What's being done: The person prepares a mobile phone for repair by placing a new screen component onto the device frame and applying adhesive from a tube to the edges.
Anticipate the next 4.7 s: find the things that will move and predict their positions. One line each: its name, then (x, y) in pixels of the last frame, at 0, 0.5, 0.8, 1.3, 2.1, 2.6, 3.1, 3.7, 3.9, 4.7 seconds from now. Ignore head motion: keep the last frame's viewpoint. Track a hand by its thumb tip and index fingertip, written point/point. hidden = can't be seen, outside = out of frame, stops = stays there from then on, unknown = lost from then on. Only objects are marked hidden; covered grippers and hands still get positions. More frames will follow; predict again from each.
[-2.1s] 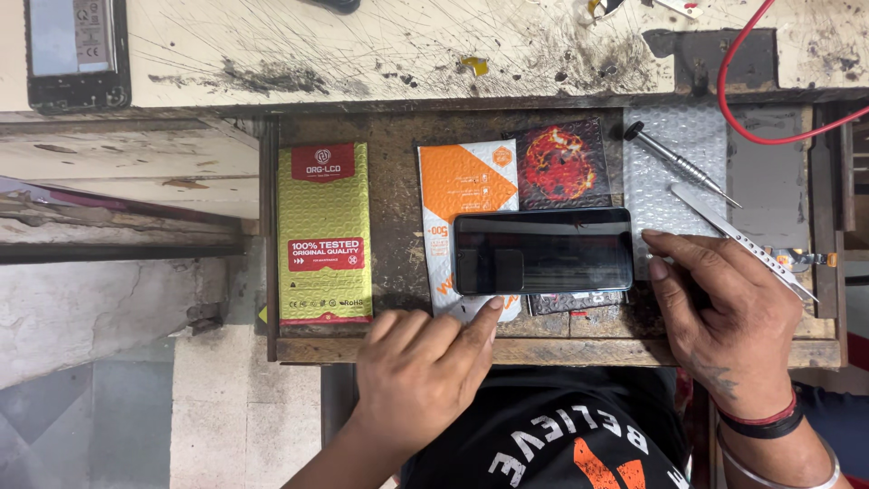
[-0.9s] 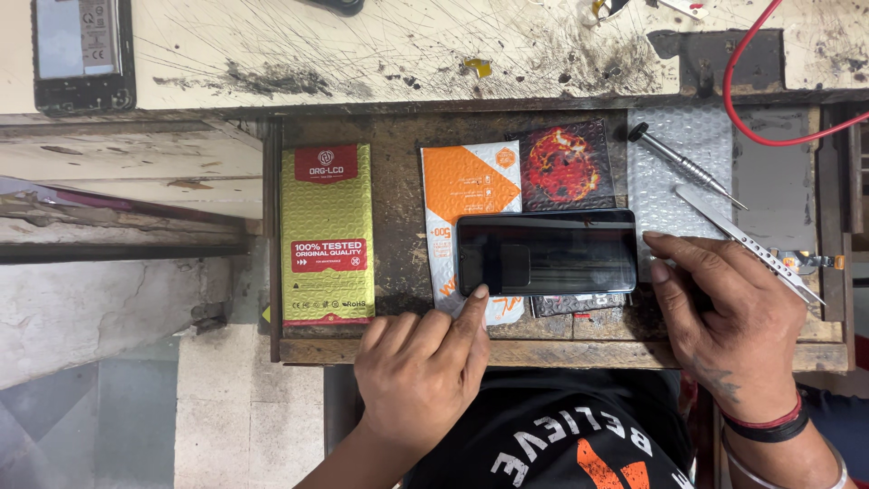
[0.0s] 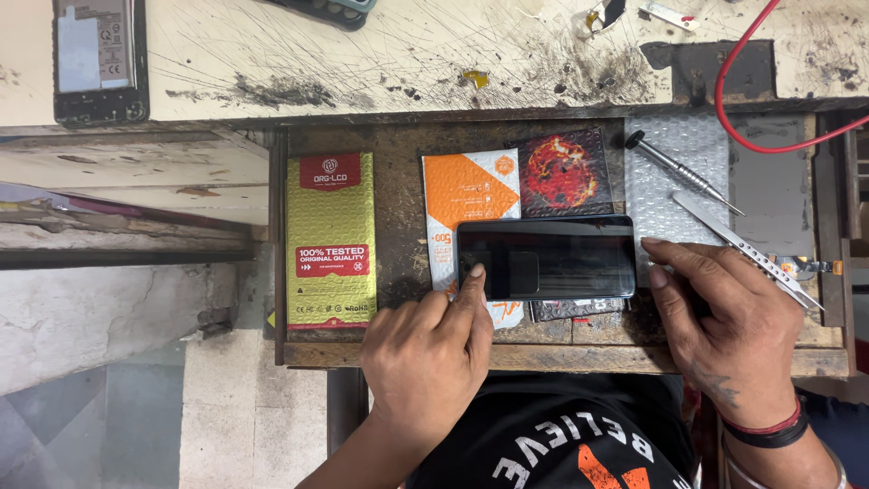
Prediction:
left hand: (478, 297)/(478, 271) (474, 302)/(474, 273) (472, 317)/(469, 286) (464, 324)/(462, 293) (468, 317)/(466, 285) (470, 313)/(466, 281) (468, 306)/(463, 277) (472, 307)/(469, 279) (472, 304)/(469, 278) (486, 317)/(433, 255)
right hand: (657, 270)/(657, 245) (653, 267)/(653, 243) (657, 272)/(657, 247) (653, 268)/(654, 249) (652, 269)/(652, 243) (655, 272)/(652, 245) (653, 270)/(652, 244) (651, 269)/(651, 243) (650, 269)/(650, 243) (586, 304)/(578, 191)

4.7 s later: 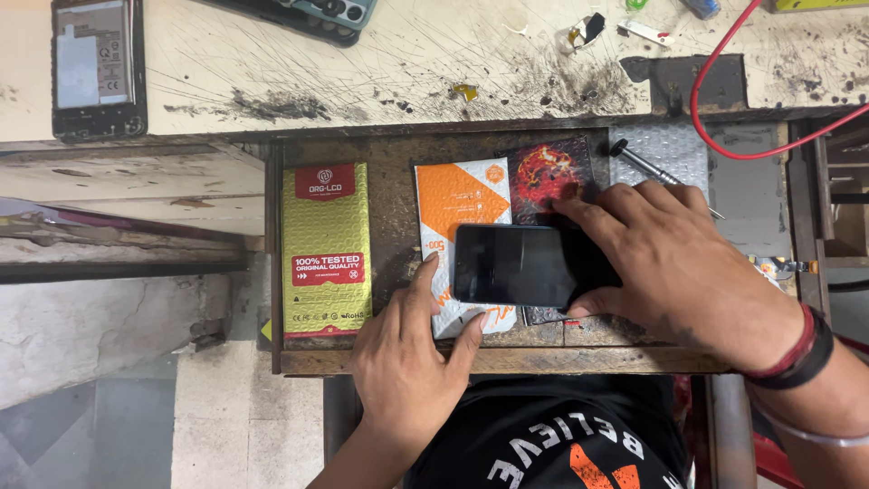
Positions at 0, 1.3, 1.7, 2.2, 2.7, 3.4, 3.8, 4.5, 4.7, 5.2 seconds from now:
black phone screen panel: (538, 266) (568, 340) (569, 340) (568, 341) (569, 344) (571, 344) (567, 343) (567, 247) (500, 247) (541, 252)
blue-edged phone frame: (538, 264) (556, 333) (556, 333) (556, 334) (557, 337) (559, 337) (557, 335) (614, 253) (515, 249) (572, 250)
left hand: (481, 320)/(429, 260) (557, 360)/(554, 319) (556, 357)/(553, 316) (553, 359)/(548, 317) (556, 364)/(554, 323) (560, 366)/(558, 325) (556, 362)/(547, 320) (556, 323)/(538, 191) (532, 302)/(509, 192) (540, 323)/(520, 193)
right hand: (577, 306)/(568, 197) (650, 323)/(616, 300) (669, 317)/(617, 298) (685, 315)/(624, 301) (622, 324)/(627, 292) (620, 322)/(631, 301) (620, 324)/(594, 305) (600, 360)/(612, 141) (508, 339)/(506, 151) (569, 356)/(559, 149)

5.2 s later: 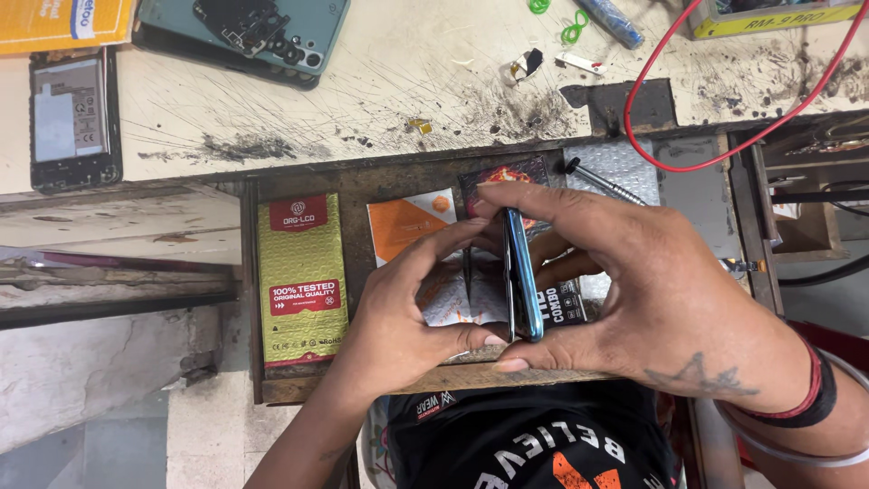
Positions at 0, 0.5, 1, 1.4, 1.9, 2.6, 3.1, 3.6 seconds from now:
black phone screen panel: (492, 278) (418, 284) (450, 276) (511, 257) (514, 251) (498, 245) (499, 232) (499, 232)
blue-edged phone frame: (521, 274) (440, 279) (518, 273) (528, 283) (525, 287) (508, 285) (522, 272) (522, 272)
left hand: (501, 344)/(475, 221) (446, 336)/(412, 232) (458, 342)/(420, 224) (505, 317)/(466, 212) (493, 334)/(444, 217) (452, 343)/(413, 235) (449, 350)/(402, 239) (446, 337)/(410, 238)
right hand: (515, 380)/(493, 187) (437, 381)/(404, 192) (546, 344)/(535, 207) (553, 322)/(564, 211) (577, 273)/(576, 204) (571, 325)/(576, 294) (577, 321)/(585, 301) (586, 317)/(586, 302)

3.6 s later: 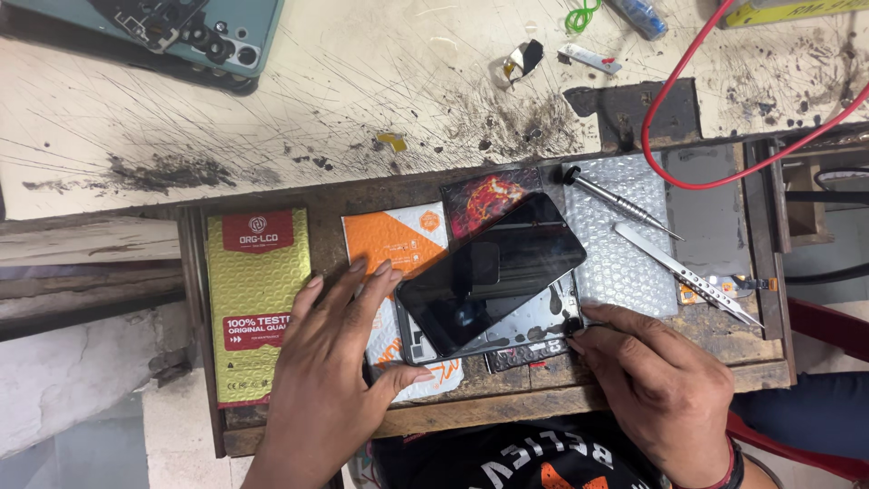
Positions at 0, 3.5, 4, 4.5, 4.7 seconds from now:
small white tube cap: hidden hidden hidden (508, 368) (433, 374)
left hand: (430, 376)/(384, 267) (497, 283)/(492, 253) (520, 360)/(518, 339) (517, 365)/(514, 347) (491, 347)/(473, 333)

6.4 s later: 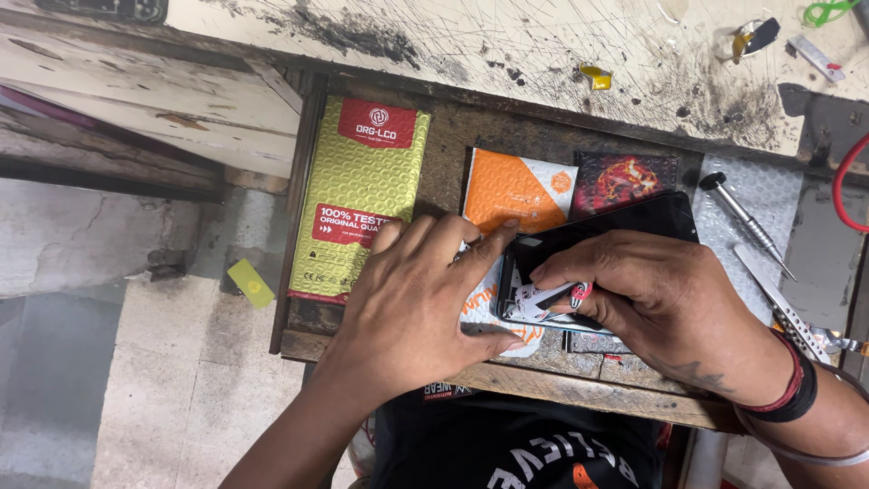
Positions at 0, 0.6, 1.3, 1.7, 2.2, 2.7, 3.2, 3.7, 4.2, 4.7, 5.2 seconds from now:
adhesive tube: (546, 300) (543, 297) (545, 290) (548, 282) (551, 273) (554, 262) (558, 253) (553, 251) stops
right hand: (567, 308)/(549, 277) (562, 304)/(543, 276) (560, 301)/(546, 272) (562, 291)/(550, 264) (568, 279)/(555, 250) (562, 274)/(558, 241) (567, 266)/(563, 235) (570, 263)/(568, 236) (581, 263)/(569, 237) (587, 257)/(569, 232) (591, 258)/(569, 233)

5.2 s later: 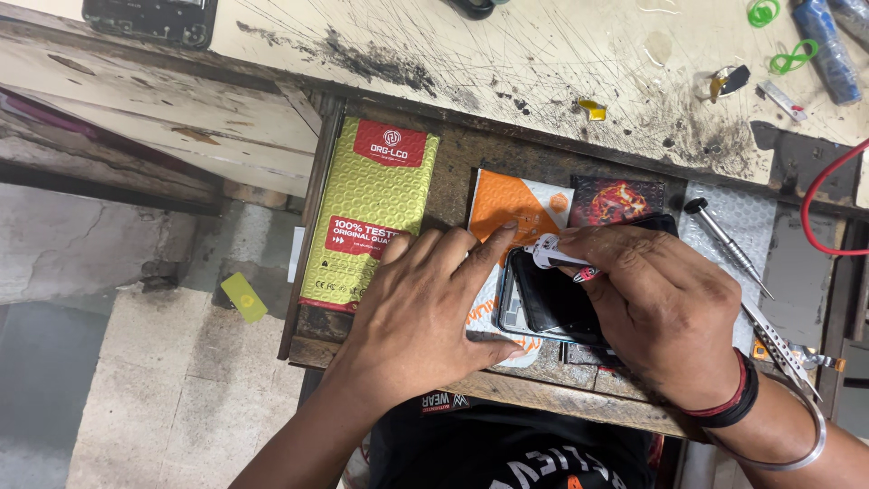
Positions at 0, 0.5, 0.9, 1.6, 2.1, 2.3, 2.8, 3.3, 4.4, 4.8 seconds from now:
adhesive tube: (559, 255) (577, 270) (602, 303) (565, 336) (564, 337) (567, 338) (572, 341) (581, 344) (603, 347) (616, 350)
left hand: (522, 358)/(503, 226) (522, 317)/(507, 259) (488, 278)/(492, 276) (486, 285)/(510, 240) (488, 285)/(509, 242) (490, 285)/(508, 241) (494, 284)/(508, 242) (492, 287)/(510, 243) stops
right hand: (593, 267)/(575, 243) (587, 278)/(592, 241) (604, 319)/(600, 283) (565, 346)/(574, 318) (566, 346)/(574, 320) (569, 348)/(577, 322) (577, 349)/(583, 322) (583, 350)/(591, 325) (616, 352)/(617, 332) (630, 357)/(632, 336)

